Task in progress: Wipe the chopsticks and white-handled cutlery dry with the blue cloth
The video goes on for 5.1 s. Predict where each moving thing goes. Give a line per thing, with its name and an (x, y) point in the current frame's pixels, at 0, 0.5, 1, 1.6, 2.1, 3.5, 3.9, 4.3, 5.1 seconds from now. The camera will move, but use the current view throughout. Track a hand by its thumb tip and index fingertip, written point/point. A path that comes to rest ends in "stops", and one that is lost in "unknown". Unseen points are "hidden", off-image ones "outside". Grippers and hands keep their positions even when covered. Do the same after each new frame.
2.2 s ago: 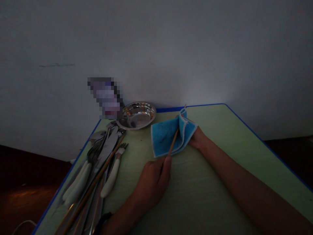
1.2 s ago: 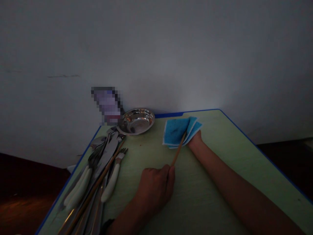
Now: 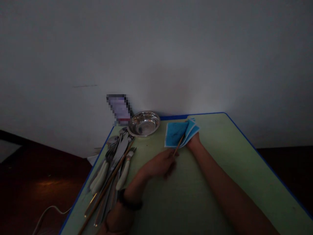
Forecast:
blue cloth: (180, 134) (191, 120) (192, 117) (205, 129) (195, 131) (200, 121) (199, 123) (189, 119) (182, 130)
wooden chopstick: (177, 149) (183, 135) (182, 134) (183, 142) (179, 147) (175, 142) (175, 144) (176, 138) (172, 139)
left hand: (175, 157)/(179, 157) (179, 143)/(178, 154) (172, 146)/(175, 156) (180, 149)/(182, 158) (174, 158)/(171, 168) (168, 150)/(171, 153) (171, 157)/(165, 156) (169, 147)/(167, 154) (171, 150)/(167, 157)
right hand: (188, 122)/(187, 125) (203, 103)/(199, 106) (205, 101)/(201, 102) (214, 102)/(213, 106) (213, 98)/(205, 110) (218, 100)/(209, 106) (218, 97)/(210, 106) (199, 103)/(199, 107) (187, 114)/(195, 110)

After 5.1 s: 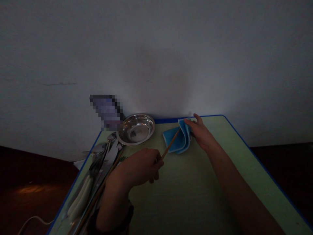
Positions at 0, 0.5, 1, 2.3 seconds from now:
blue cloth: (179, 136) (180, 137) (179, 129) (180, 122)
wooden chopstick: (168, 149) (170, 147) (171, 142) (173, 150)
left hand: (167, 163)/(162, 170) (169, 161)/(164, 168) (170, 164)/(167, 167) (172, 168)/(167, 172)
right hand: (185, 119)/(192, 113) (190, 128)/(191, 119) (190, 122)/(189, 119) (189, 114)/(181, 114)

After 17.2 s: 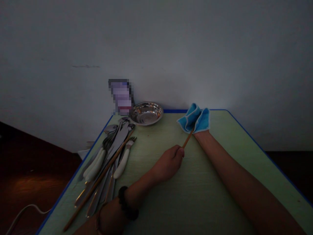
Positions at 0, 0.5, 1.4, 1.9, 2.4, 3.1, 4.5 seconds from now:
blue cloth: (194, 119) (191, 127) (183, 147) (183, 147) (183, 147) (183, 147) (181, 144)
wooden chopstick: (186, 142) (183, 136) (186, 127) (235, 127) (238, 126) (240, 128) (244, 134)
left hand: (184, 149)/(183, 159) (180, 149)/(179, 159) (182, 146)/(182, 152) (189, 152)/(191, 145) (191, 149)/(193, 142) (190, 148)/(192, 143) (127, 147)/(121, 146)

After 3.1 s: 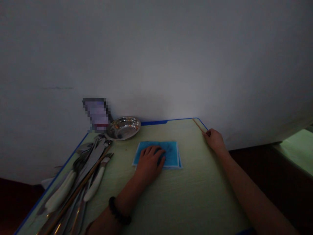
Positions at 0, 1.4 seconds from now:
left hand: (164, 157)/(166, 152) (102, 166)/(96, 166)
right hand: (204, 133)/(206, 134) (164, 144)/(168, 145)

